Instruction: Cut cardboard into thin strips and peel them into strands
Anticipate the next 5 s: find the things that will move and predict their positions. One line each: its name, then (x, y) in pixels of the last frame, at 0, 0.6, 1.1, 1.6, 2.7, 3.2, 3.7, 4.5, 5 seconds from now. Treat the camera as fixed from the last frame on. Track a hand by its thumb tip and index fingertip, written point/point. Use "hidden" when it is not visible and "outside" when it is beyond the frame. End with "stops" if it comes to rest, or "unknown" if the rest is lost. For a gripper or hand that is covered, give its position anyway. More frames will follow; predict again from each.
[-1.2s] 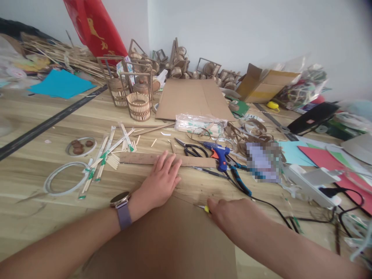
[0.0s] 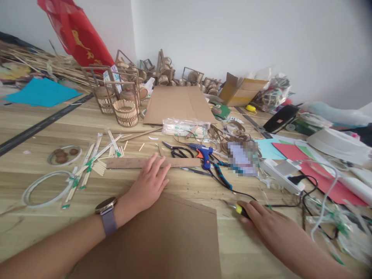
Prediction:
black and yellow utility knife: (245, 213) (258, 225) (258, 225) (258, 225) (245, 215) (281, 243) (266, 269) (248, 242) (253, 256)
cardboard sheet with barcode print: (160, 240) (175, 236) (176, 255) (190, 244) (158, 217) stops
left hand: (167, 179)/(169, 167) (163, 236)/(165, 197) (166, 249)/(159, 230) (157, 264)/(146, 249) (166, 244)/(170, 242) (165, 245)/(170, 239) (165, 248)/(169, 239) (160, 262)/(174, 254) (149, 247)/(171, 249)
right hand: (248, 214)/(240, 206) (187, 228)/(190, 203) (187, 241)/(198, 239) outside/(233, 254) (250, 227)/(246, 209) (283, 248)/(263, 231) (269, 273)/(250, 268) (256, 253)/(237, 225) (266, 268)/(244, 237)

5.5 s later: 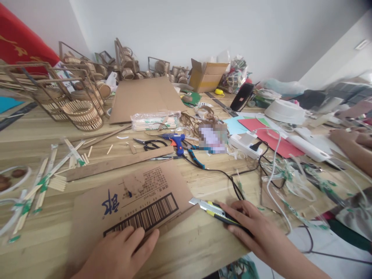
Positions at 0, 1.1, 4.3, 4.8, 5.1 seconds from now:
cardboard sheet with barcode print: (131, 211) (130, 205) (127, 217) stops
left hand: (130, 247)/(156, 232) (152, 232)/(152, 235) (175, 216)/(189, 207) (175, 231)/(165, 217) (173, 222)/(162, 222)

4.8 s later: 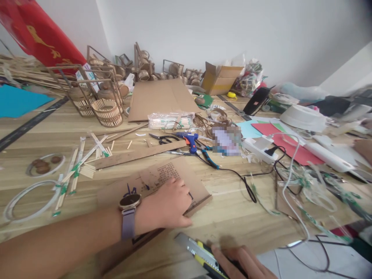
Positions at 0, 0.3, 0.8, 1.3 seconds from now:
black and yellow utility knife: hidden hidden (211, 247) (176, 261)
left hand: (191, 225)/(181, 211) (189, 216)/(179, 215) stops

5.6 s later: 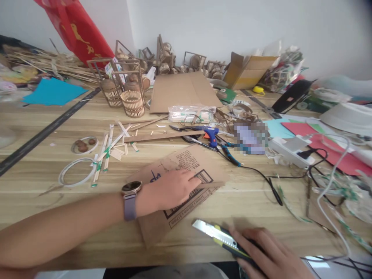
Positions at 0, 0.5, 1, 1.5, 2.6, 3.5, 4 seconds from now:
black and yellow utility knife: hidden (248, 209) (245, 195) (253, 173) (209, 192) (212, 193) (212, 193)
cardboard sheet with barcode print: (173, 192) (174, 190) (175, 184) (172, 170) (175, 205) stops
wide cardboard template strip: (164, 136) (164, 136) (164, 136) (164, 136) (168, 135) (179, 175) (177, 176)
left hand: (189, 189)/(196, 185) (176, 190)/(174, 175) (182, 216)/(186, 186) (160, 194)/(178, 177) (160, 139)/(163, 138) (168, 180)/(174, 171) (164, 184)/(173, 176)

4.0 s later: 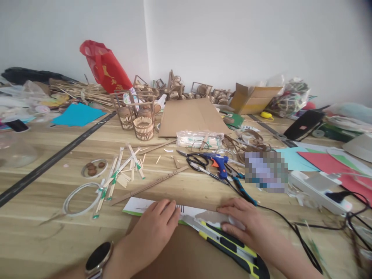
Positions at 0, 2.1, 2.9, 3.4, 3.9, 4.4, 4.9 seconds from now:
cardboard sheet with barcode print: (180, 252) hidden hidden (188, 236) stops
wide cardboard template strip: (183, 213) (184, 196) (181, 203) (184, 205) (184, 204) (184, 208) (185, 209)
right hand: (223, 221)/(216, 214) (218, 217)/(205, 199) (219, 221)/(210, 215) (220, 223)/(209, 217) (220, 224)/(210, 217) (226, 220)/(218, 208) (228, 222)/(226, 213)

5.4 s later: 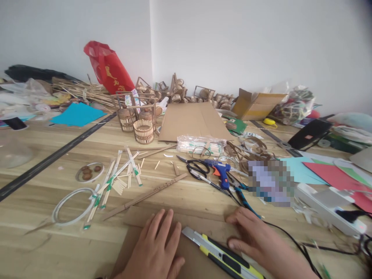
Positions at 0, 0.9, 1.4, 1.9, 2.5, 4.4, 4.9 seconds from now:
black and yellow utility knife: (224, 256) (224, 256) (224, 256) (224, 256) (224, 256) (212, 278) (219, 278)
black and clear pen: (206, 180) (206, 180) (206, 180) (206, 180) (208, 178) (206, 229) (212, 201)
left hand: (181, 254)/(180, 225) (182, 257)/(179, 225) (183, 258)/(179, 226) (184, 254)/(178, 226) (185, 257)/(179, 228) (189, 267)/(181, 225) (191, 273)/(184, 225)
right hand: (230, 238)/(227, 228) (231, 239)/(227, 229) (230, 238)/(228, 229) (229, 233)/(228, 227) (217, 186)/(216, 189) (213, 270)/(207, 260) (193, 207)/(188, 211)

